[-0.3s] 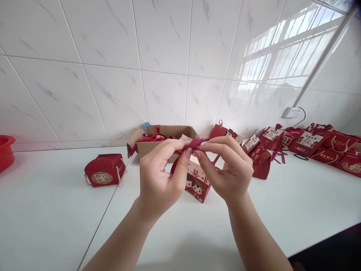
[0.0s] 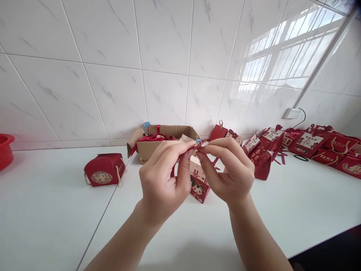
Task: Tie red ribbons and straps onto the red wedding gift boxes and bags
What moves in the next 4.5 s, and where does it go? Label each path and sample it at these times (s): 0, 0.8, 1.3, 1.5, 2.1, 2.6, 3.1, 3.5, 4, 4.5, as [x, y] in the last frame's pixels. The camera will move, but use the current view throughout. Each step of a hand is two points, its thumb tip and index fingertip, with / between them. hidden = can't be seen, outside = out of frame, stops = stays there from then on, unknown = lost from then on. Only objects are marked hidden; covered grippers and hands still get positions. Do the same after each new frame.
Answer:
red leather strap: [189, 151] [191, 149] [191, 149] [194, 151] [221, 182] [200, 184] [210, 165] [210, 166] [207, 170] [206, 167]
red gift box with cartoon couple: [199, 184] [199, 184] [199, 184] [199, 184] [199, 184] [199, 181] [199, 183] [206, 198] [206, 197] [206, 195]
left hand: [191, 154]/[204, 147] [189, 150]/[200, 146] [192, 151]/[203, 147] [195, 152]/[204, 149] [188, 158]/[186, 142] [194, 166]/[196, 155] [195, 167]/[195, 169] [204, 176]/[204, 179] [202, 173]/[204, 176] [201, 172]/[203, 174]
right hand: [204, 152]/[197, 155] [203, 152]/[193, 154] [206, 154]/[202, 144] [205, 153]/[201, 145] [228, 156]/[225, 155] [206, 175]/[203, 175] [225, 163]/[225, 164] [217, 165]/[221, 165] [211, 177]/[213, 174] [218, 168]/[210, 172]

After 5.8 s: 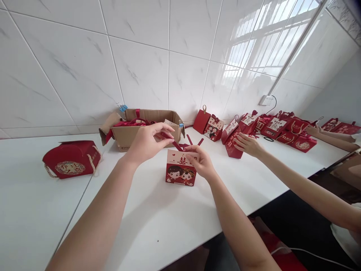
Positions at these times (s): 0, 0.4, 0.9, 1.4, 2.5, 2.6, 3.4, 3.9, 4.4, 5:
red leather strap: [175, 144] [181, 150] [184, 148] stops
left hand: [174, 139]/[174, 134] [180, 155]/[184, 155] [182, 154]/[185, 152] [184, 152]/[186, 152] [184, 150]/[184, 151] [184, 151]/[182, 149] [186, 156]/[176, 152] [185, 154]/[176, 152] [183, 154]/[176, 153] [182, 154]/[176, 154]

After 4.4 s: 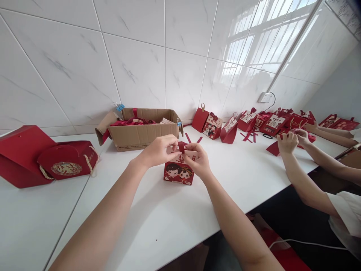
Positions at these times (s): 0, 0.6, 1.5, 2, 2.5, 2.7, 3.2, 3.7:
red leather strap: [182, 146] [182, 146] [182, 147] [182, 147] [184, 147] [184, 147] [185, 147] [234, 144]
red gift box with cartoon couple: [179, 169] [179, 168] [180, 168] [180, 168] [178, 169] [178, 170] [181, 172] [218, 161]
left hand: [180, 153]/[173, 152] [179, 153]/[173, 152] [181, 153]/[175, 146] [181, 153]/[179, 141] [186, 150]/[186, 151] [186, 150]/[189, 136] [186, 145]/[182, 126] [136, 111]/[120, 90]
right hand: [184, 155]/[187, 149] [185, 155]/[187, 150] [180, 156]/[188, 150] [183, 154]/[192, 153] [181, 157]/[186, 149] [180, 156]/[185, 148] [183, 154]/[192, 149] [227, 146]/[234, 146]

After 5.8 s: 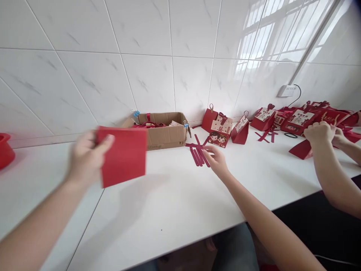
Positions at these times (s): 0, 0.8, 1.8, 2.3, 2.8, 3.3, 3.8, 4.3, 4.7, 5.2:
plain red triangular gift box: [123, 155] [185, 161] [186, 158] [187, 159] [185, 163] [183, 165] stops
white and red printed folded card: hidden hidden hidden [169, 114] [173, 134] [185, 156] stops
left hand: [125, 139]/[122, 139] [178, 150]/[176, 151] [179, 121]/[174, 122] [171, 108]/[168, 109] [170, 116]/[165, 117] [181, 143]/[178, 146] [181, 145]/[181, 147] [181, 145]/[180, 147] [180, 145]/[179, 149] [180, 147]/[178, 144]
right hand: [204, 151]/[203, 148] [191, 150]/[192, 150] [189, 150]/[190, 148] [189, 150]/[189, 148] [189, 151]/[190, 149] [197, 149]/[193, 149] [191, 149]/[191, 147] stops

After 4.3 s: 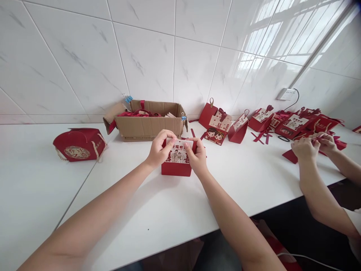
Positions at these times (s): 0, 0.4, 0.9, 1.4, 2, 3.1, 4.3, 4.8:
red strap with ribbon bow: hidden hidden hidden hidden hidden hidden [152, 112] [150, 167]
open cardboard box: [148, 121] [148, 121] [148, 121] [148, 121] [148, 121] [149, 131] [148, 119] [148, 119]
left hand: [176, 138]/[176, 141] [175, 139]/[174, 143] [176, 141]/[173, 137] [177, 142]/[172, 145] [177, 143]/[171, 147] [141, 139]/[142, 136] [151, 111]/[154, 116] [152, 165]/[156, 169]
right hand: [186, 144]/[187, 142] [185, 144]/[187, 143] [185, 143]/[187, 143] [186, 144]/[188, 143] [180, 149]/[186, 142] [180, 149]/[187, 151] stops

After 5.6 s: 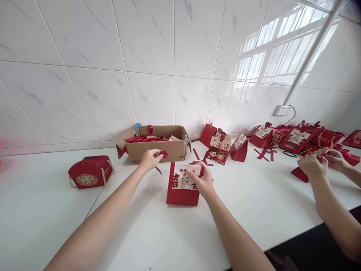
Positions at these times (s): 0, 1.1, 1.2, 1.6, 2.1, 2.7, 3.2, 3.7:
plain red triangular gift box: [184, 186] [179, 189] [180, 189] [181, 204] [178, 219] [177, 218] [178, 223] [178, 223]
white and red printed folded card: [186, 178] [180, 181] [180, 182] [184, 192] [186, 205] [189, 206] [190, 210] [191, 210]
red strap with ribbon bow: [161, 156] [183, 169] [182, 171] [179, 185] [175, 196] [172, 180] [175, 190] [177, 187]
left hand: [164, 155]/[164, 156] [185, 169]/[186, 172] [184, 169]/[186, 173] [186, 188]/[188, 191] [179, 199]/[181, 201] [177, 179]/[179, 180] [183, 187]/[190, 189] [186, 178]/[186, 186]
right hand: [188, 171]/[196, 172] [183, 177]/[185, 172] [187, 177]/[184, 173] [189, 180]/[183, 173] [184, 205]/[175, 183] [184, 193]/[182, 166] [185, 186]/[180, 185] [187, 181]/[185, 181]

